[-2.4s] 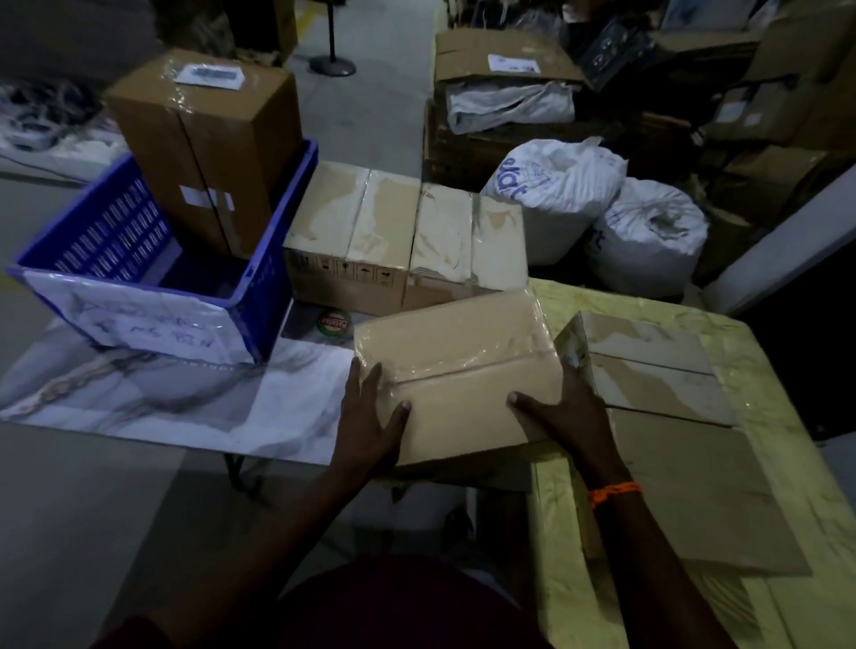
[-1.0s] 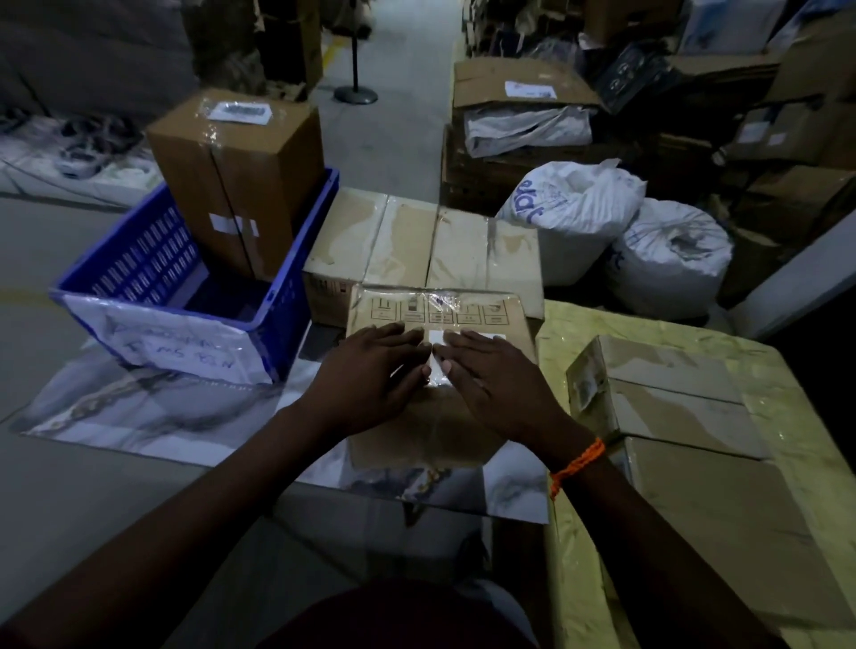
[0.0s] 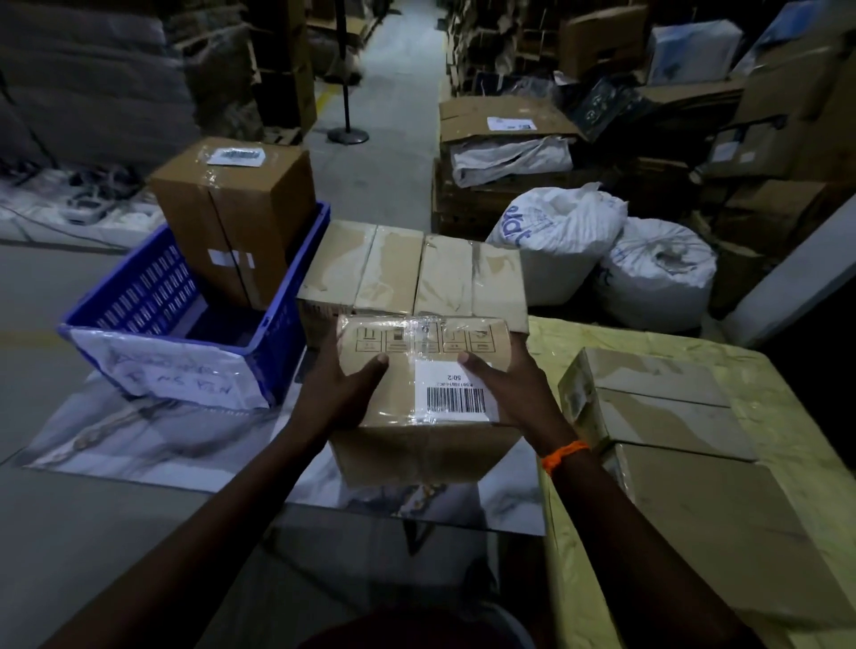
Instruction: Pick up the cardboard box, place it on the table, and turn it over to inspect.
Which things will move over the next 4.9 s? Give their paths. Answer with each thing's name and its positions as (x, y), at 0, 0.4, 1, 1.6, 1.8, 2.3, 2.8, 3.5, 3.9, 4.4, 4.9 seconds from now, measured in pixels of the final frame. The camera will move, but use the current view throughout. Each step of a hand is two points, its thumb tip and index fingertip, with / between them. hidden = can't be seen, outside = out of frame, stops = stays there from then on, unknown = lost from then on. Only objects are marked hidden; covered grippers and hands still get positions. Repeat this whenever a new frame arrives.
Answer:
taped cardboard box with barcode and long white label: (423, 395) (384, 466) (380, 479) (380, 467) (388, 453) (413, 393) (420, 406) (421, 402) (421, 403) (409, 409) (357, 453)
left hand: (385, 354)/(360, 324) (254, 370)/(292, 390) (312, 463)/(329, 439) (345, 425)/(344, 408) (340, 398)/(332, 390) (320, 360)/(342, 374) (391, 396)/(400, 364) (406, 389)/(399, 350) (406, 391)/(399, 352) (362, 405)/(344, 368) (283, 476)/(269, 440)
right hand: (458, 352)/(492, 333) (488, 372)/(461, 383) (433, 470)/(433, 452) (424, 437)/(437, 418) (439, 418)/(457, 398) (497, 366)/(494, 380) (462, 394)/(463, 370) (443, 383)/(455, 350) (447, 384)/(458, 347) (455, 412)/(479, 381) (424, 460)/(436, 439)

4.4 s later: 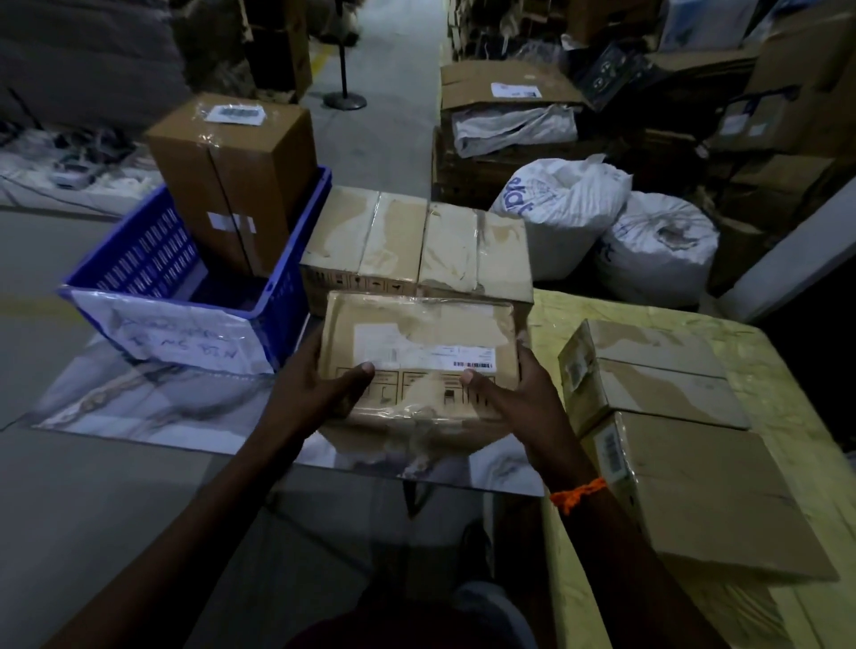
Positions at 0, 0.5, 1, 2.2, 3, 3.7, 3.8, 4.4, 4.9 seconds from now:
taped cardboard box with barcode and long white label: (419, 372) (377, 408) (384, 345) (364, 209) stops
taped PICO cardboard box with battery warning: (706, 498) (706, 498) (706, 498) (706, 498) (706, 498) (686, 546) (680, 544) (658, 566) (507, 437)
left hand: (373, 366)/(354, 331) (297, 433)/(281, 400) (259, 352)/(257, 340) (295, 183)/(293, 171) (436, 322)/(432, 313) (643, 495)/(642, 478) (664, 502)/(653, 478) (696, 530)/(674, 488) (478, 471)/(458, 431)
right hand: (464, 375)/(488, 346) (434, 420)/(445, 402) (442, 401)/(479, 350) (392, 245)/(429, 201) (496, 390)/(520, 358) (738, 646)/(745, 618) (746, 621)/(776, 610) (764, 635)/(804, 636) (564, 522)/(607, 487)

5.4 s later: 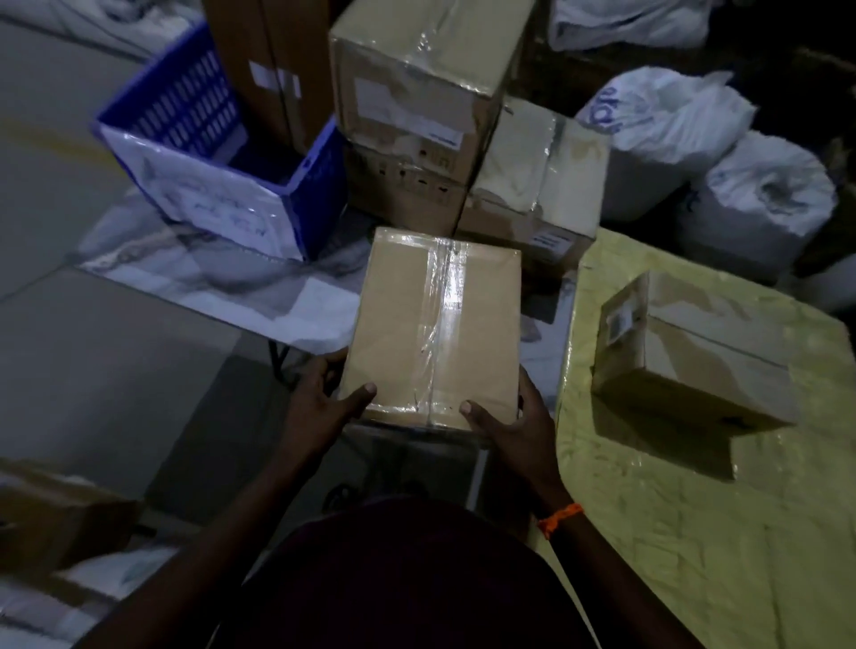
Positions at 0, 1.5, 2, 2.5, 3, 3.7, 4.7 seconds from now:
taped PICO cardboard box with battery warning: (435, 335) (539, 294) (548, 308) (539, 312) (480, 324) (460, 345) (451, 329)
left hand: (373, 388)/(355, 356) (402, 241)/(412, 246) (427, 278)/(423, 294) (429, 262)/(432, 233) (357, 332)/(329, 287) (374, 372)/(362, 344) (377, 296)/(359, 283)
right hand: (464, 403)/(501, 363) (612, 269)/(594, 270) (610, 312)/(589, 317) (585, 263)/(571, 258) (550, 254)/(520, 265) (517, 345)/(508, 338) (486, 286)/(494, 273)

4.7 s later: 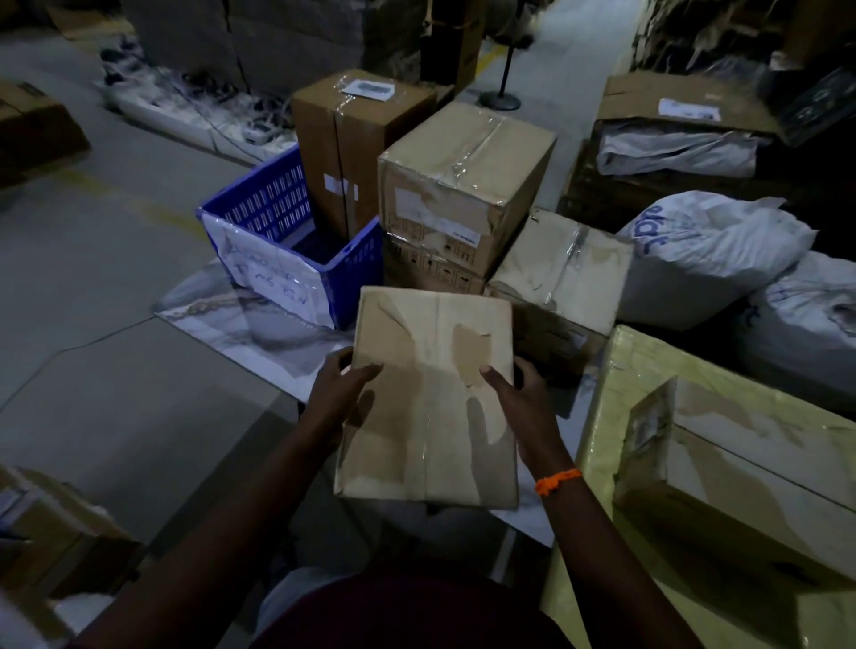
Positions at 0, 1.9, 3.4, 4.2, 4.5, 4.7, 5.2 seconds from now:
taped PICO cardboard box with battery warning: (429, 397) (426, 357) (454, 391) (436, 411) stops
left hand: (378, 362)/(366, 349) (417, 348)/(439, 310) (377, 356)/(357, 332) (325, 362)/(336, 366) (360, 406)/(354, 391) (357, 404)/(351, 390) (385, 349)/(375, 341)
right hand: (482, 366)/(495, 356) (512, 374)/(507, 351) (528, 393)/(560, 370) (539, 409)/(535, 400) (522, 447)/(530, 427) (524, 442)/(533, 426) (510, 373)/(520, 361)

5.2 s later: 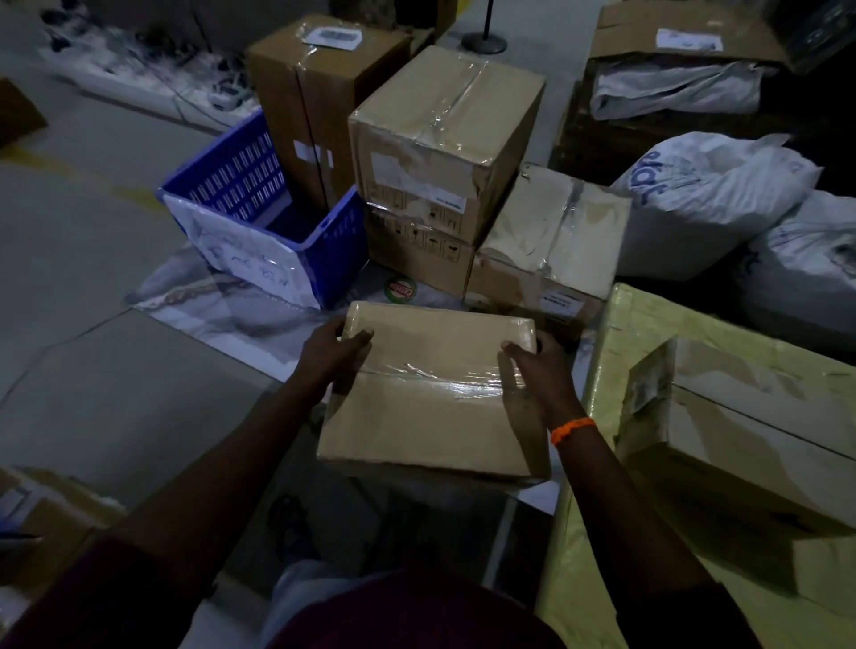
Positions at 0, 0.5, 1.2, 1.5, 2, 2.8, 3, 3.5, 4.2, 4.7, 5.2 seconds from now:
taped PICO cardboard box with battery warning: (435, 395) (456, 366) (460, 358) (460, 355) (459, 353) (457, 351) (458, 352) (441, 381) stops
left hand: (372, 331)/(362, 322) (363, 290)/(353, 285) (347, 355)/(343, 351) (353, 353)/(339, 330) (445, 363)/(447, 327) (428, 346)/(421, 292) (419, 324)/(384, 274) (364, 359)/(337, 321) (359, 427)/(337, 395) (433, 378)/(436, 343) (433, 395)/(427, 350)
right hand: (505, 347)/(514, 333) (540, 328)/(561, 308) (562, 379)/(580, 374) (558, 380)/(578, 364) (463, 356)/(460, 332) (495, 340)/(516, 292) (511, 319)/(566, 293) (545, 347)/(555, 348) (506, 426)/(538, 402) (444, 375)/(454, 340) (446, 393)/(462, 351)

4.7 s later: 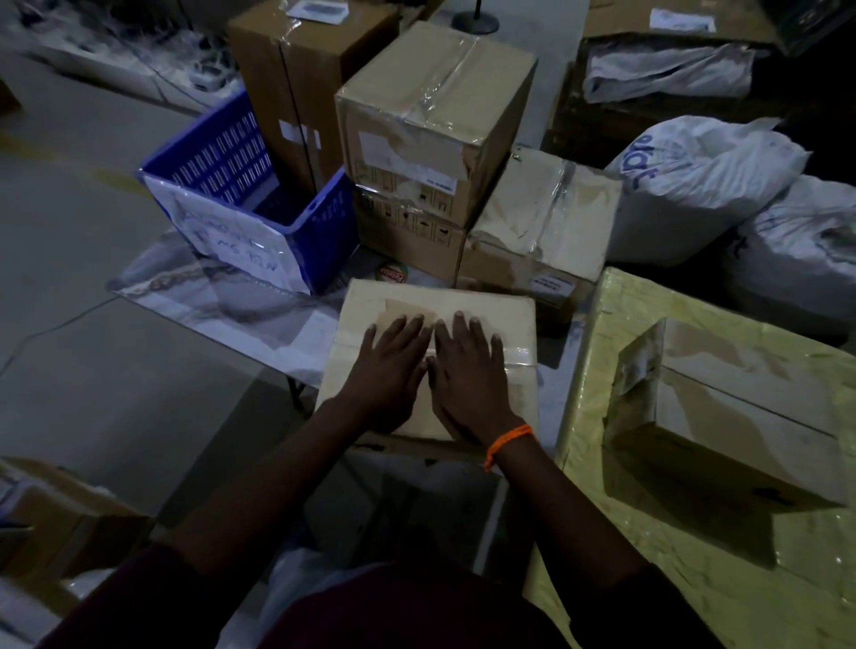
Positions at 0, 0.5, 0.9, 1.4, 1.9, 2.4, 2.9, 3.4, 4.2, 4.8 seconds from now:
taped PICO cardboard box with battery warning: (431, 367) (431, 367) (432, 367) (430, 371) (427, 346) (435, 338) (438, 342) (438, 342) (438, 342) (416, 370)
left hand: (425, 362)/(427, 326) (424, 378)/(418, 333) (409, 395)/(400, 344) (386, 329)/(360, 308) (326, 284)/(308, 290) (336, 330)/(319, 334) (429, 352)/(430, 320) (428, 353)/(422, 312) (389, 307)/(324, 265) (303, 313)/(293, 321)
right hand: (435, 358)/(445, 324) (438, 377)/(453, 335) (448, 396)/(470, 347) (495, 336)/(516, 324) (518, 296)/(538, 294) (533, 336)/(546, 331) (438, 345)/(440, 317) (445, 347)/(445, 313) (485, 308)/(546, 271) (522, 327)/(531, 331)

